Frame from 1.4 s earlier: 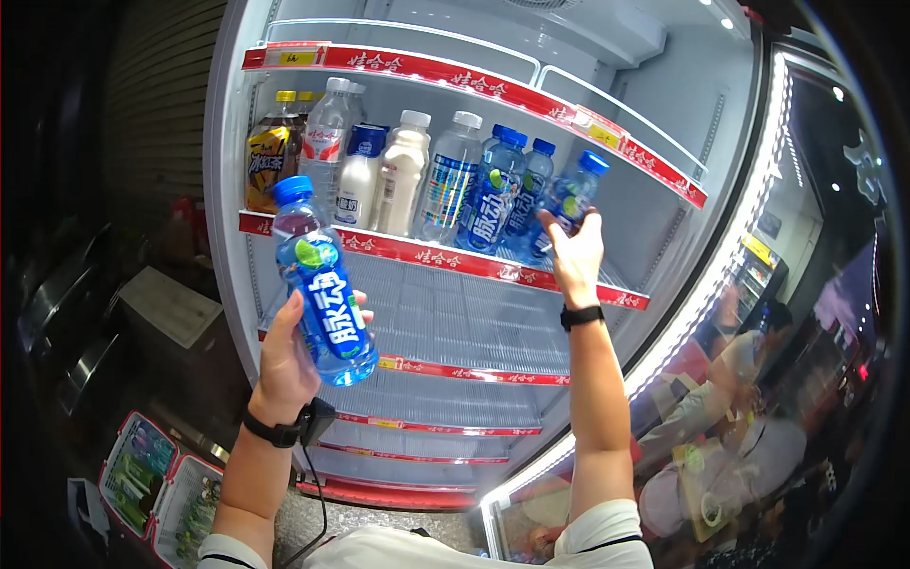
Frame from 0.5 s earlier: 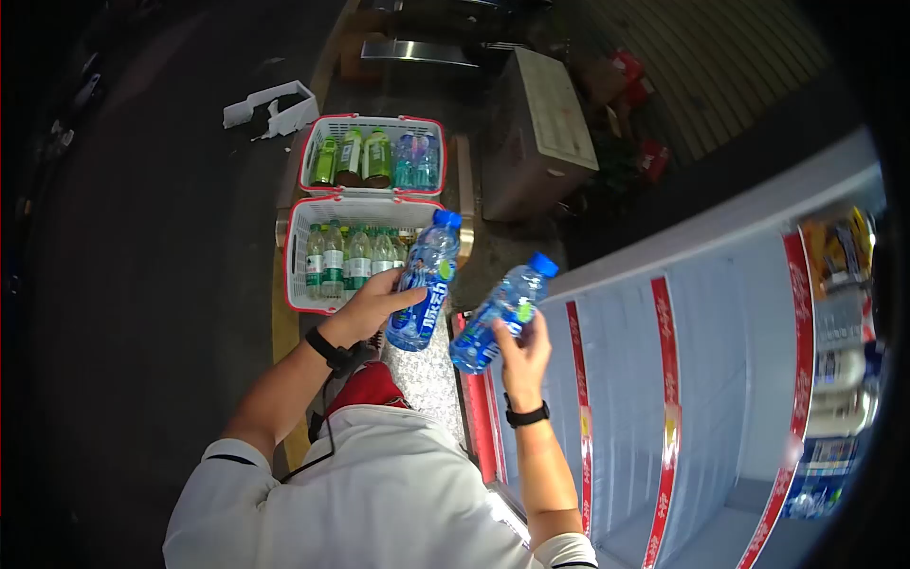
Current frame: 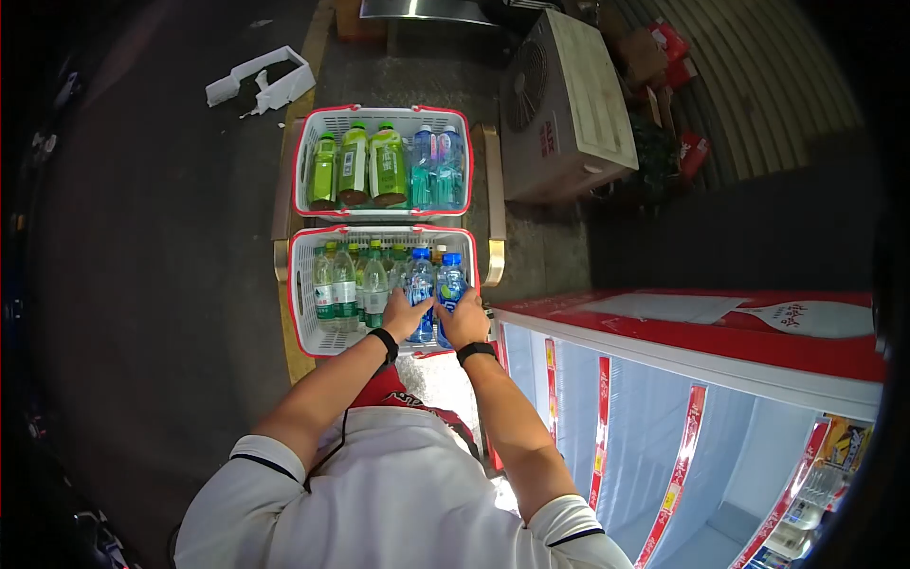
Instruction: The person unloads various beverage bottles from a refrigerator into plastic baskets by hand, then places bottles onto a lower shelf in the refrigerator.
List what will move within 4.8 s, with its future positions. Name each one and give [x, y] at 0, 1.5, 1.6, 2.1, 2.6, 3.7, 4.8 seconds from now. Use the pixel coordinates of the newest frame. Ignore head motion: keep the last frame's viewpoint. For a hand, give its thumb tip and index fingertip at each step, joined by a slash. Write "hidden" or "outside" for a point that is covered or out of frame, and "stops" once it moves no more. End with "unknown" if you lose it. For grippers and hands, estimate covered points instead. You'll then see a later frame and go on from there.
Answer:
blue Mizone drink bottle: [419, 293] [433, 272] stops
blue Mizone drink bottle: outside outside outside outside hidden [704, 547] [393, 298]
blue Mizone drink bottle: hidden hidden hidden hidden hidden outside [421, 296]
left hand: [432, 301]/[406, 294] [598, 466]/[617, 452] [641, 514]/[666, 506] unknown
right hand: [438, 307]/[469, 294] [636, 475]/[661, 473] [680, 536]/[703, 542] outside unknown

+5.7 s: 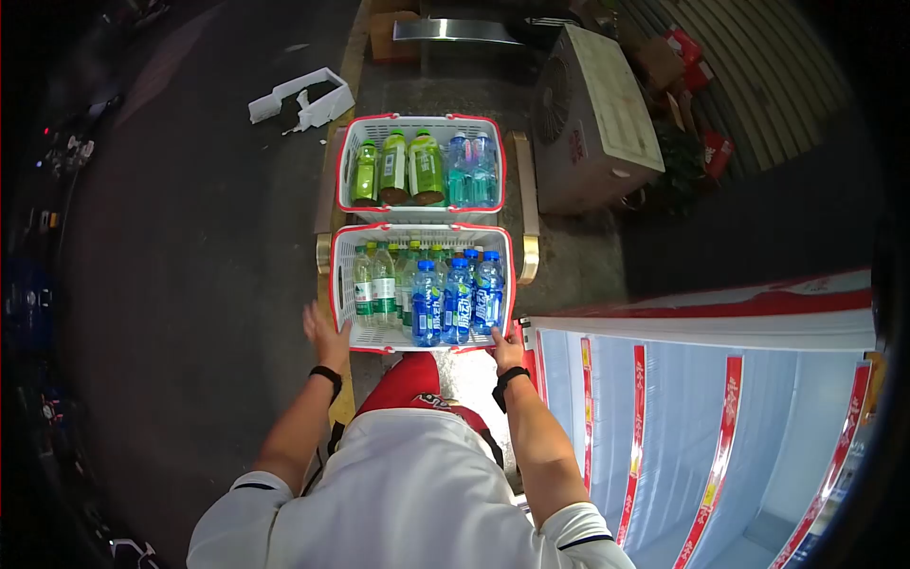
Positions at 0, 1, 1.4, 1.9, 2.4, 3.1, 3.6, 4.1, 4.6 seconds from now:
blue Mizone drink bottle: [427, 303] [427, 303] [427, 303] [427, 303] [427, 303] [425, 263] stops
white plastic basket with red rim: [422, 287] [420, 267] stops
left hand: [349, 318]/[317, 296] [337, 284]/[330, 282] [337, 284]/[332, 277] [337, 280]/[330, 280] [335, 283]/[321, 271] [430, 278]/[418, 276] [423, 304]/[425, 310] [412, 307]/[415, 313] [426, 313]/[428, 311]
right hand: [493, 326]/[501, 328] [511, 274]/[505, 283] [510, 261]/[507, 273] [501, 268]/[507, 279] [501, 292]/[515, 298] [455, 302]/[455, 305] [482, 300]/[481, 298] [454, 312]/[455, 311] [452, 316]/[451, 315]

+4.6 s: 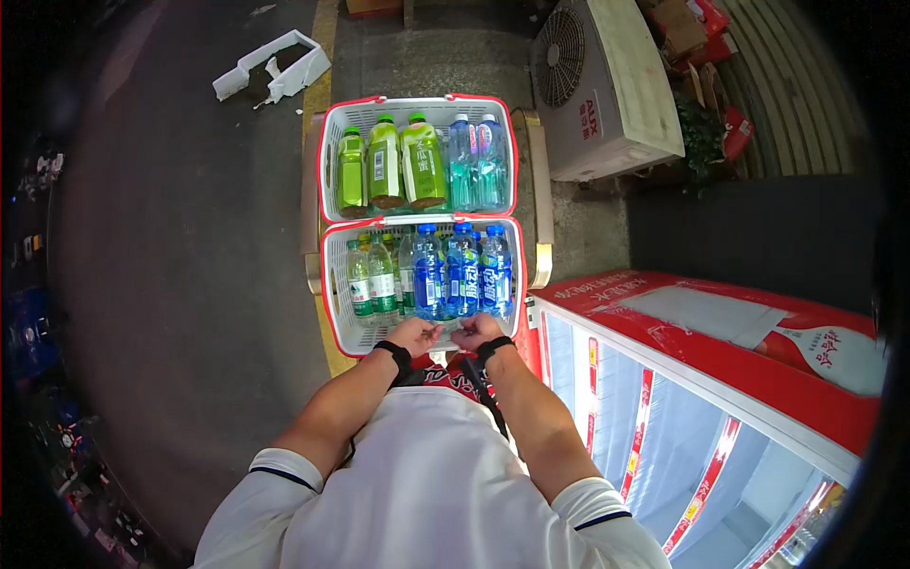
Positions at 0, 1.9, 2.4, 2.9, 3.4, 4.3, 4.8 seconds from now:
blue Mizone drink bottle: hidden hidden hidden hidden hidden [371, 304] [387, 268]
left hand: [433, 326]/[434, 322] [404, 332]/[398, 320] outside/[715, 565] outside unknown
right hand: [459, 322]/[458, 321] [569, 438]/[573, 420] unknown

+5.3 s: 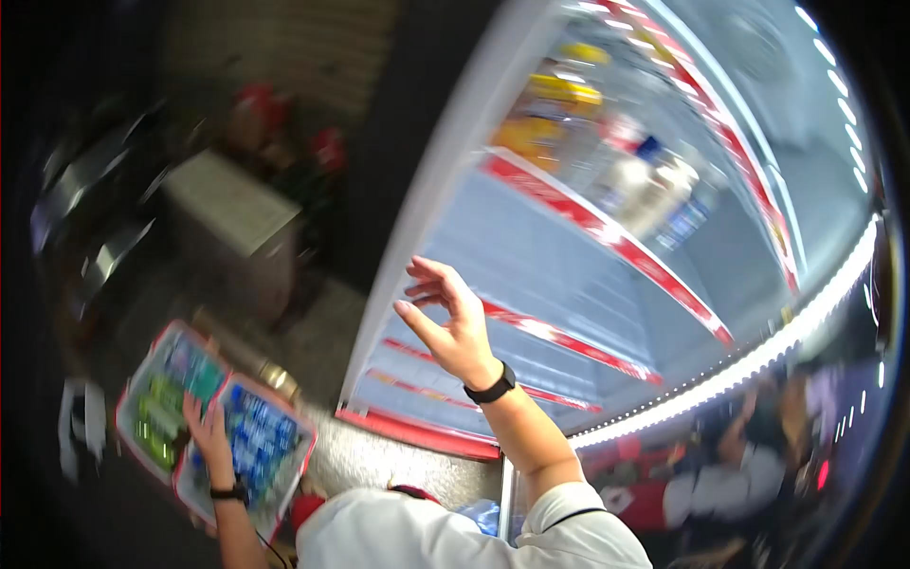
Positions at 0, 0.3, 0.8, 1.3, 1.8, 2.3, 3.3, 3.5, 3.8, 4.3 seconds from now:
clear bottle with blue label and white cap: [687, 220] [687, 220] [708, 219] [595, 285] [411, 333] [229, 449] [221, 496] stops
cream milk drink bottle with white cap: [658, 196] [658, 196] [658, 196] [658, 196] [667, 190] [578, 313] [220, 465] stops
left hand: [215, 407]/[189, 391] [344, 337]/[312, 284] [545, 317]/[536, 241] [610, 363]/[599, 271] [427, 408]/[414, 328] [230, 475]/[220, 455] [224, 496]/[210, 498] [225, 494]/[210, 490] [231, 485]/[209, 473] [312, 491]/[302, 480]
right hand: [400, 309]/[417, 262] [712, 223]/[741, 220] [693, 232]/[722, 220] [648, 311]/[637, 263] [656, 221]/[650, 208] [560, 337]/[595, 292] [225, 484]/[222, 457] [229, 473]/[222, 451] [285, 455]/[285, 445] [398, 476]/[404, 474]

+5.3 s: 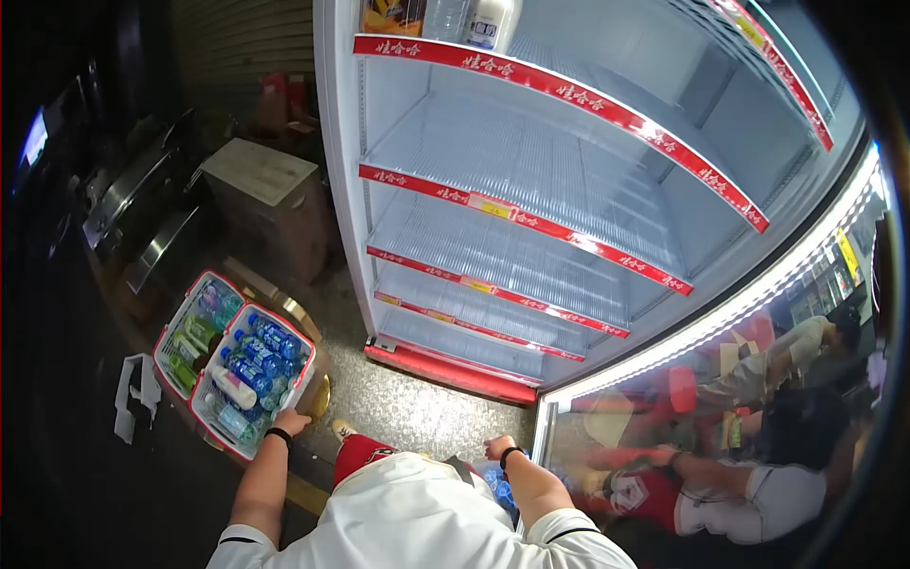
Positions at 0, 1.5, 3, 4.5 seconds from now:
clear bottle with blue label and white cap: [227, 418] [227, 418] [231, 417] [335, 270]
cream milk drink bottle with white cap: [233, 387] [233, 385] [273, 350] [379, 273]
left hand: [311, 420]/[297, 419] [234, 387]/[224, 403] [242, 416]/[226, 424] [332, 298]/[331, 252]
right hand: [482, 450]/[484, 453] [421, 391]/[424, 394] [256, 353]/[265, 352] [355, 289]/[373, 255]

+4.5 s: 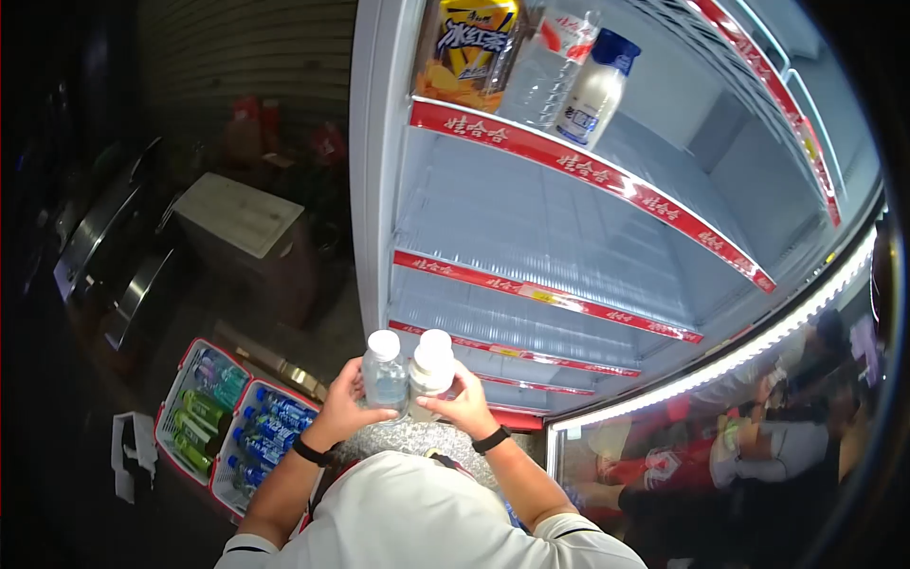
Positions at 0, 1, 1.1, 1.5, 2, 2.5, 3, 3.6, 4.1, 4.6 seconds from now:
clear bottle with blue label and white cap: [384, 376] [412, 300] [415, 295] [416, 290] [407, 287] stops
cream milk drink bottle with white cap: [431, 373] [469, 305] [464, 298] [444, 288] hidden hidden hidden hidden hidden hidden
left hand: [396, 417]/[380, 361] [427, 321]/[403, 288] [432, 315]/[407, 283] [431, 299]/[399, 275] [423, 303]/[390, 287] [424, 327]/[391, 306] [411, 332]/[388, 306] [371, 356]/[363, 336] [307, 405]/[301, 390] [282, 435]/[278, 425]
right hand: [420, 404]/[427, 360] [459, 317]/[477, 293] [452, 313]/[469, 291] [432, 292]/[431, 279] [418, 282]/[419, 260] [411, 311]/[414, 278] [409, 315]/[418, 285] [410, 326]/[415, 299] [426, 336]/[442, 309] [405, 333]/[420, 300]

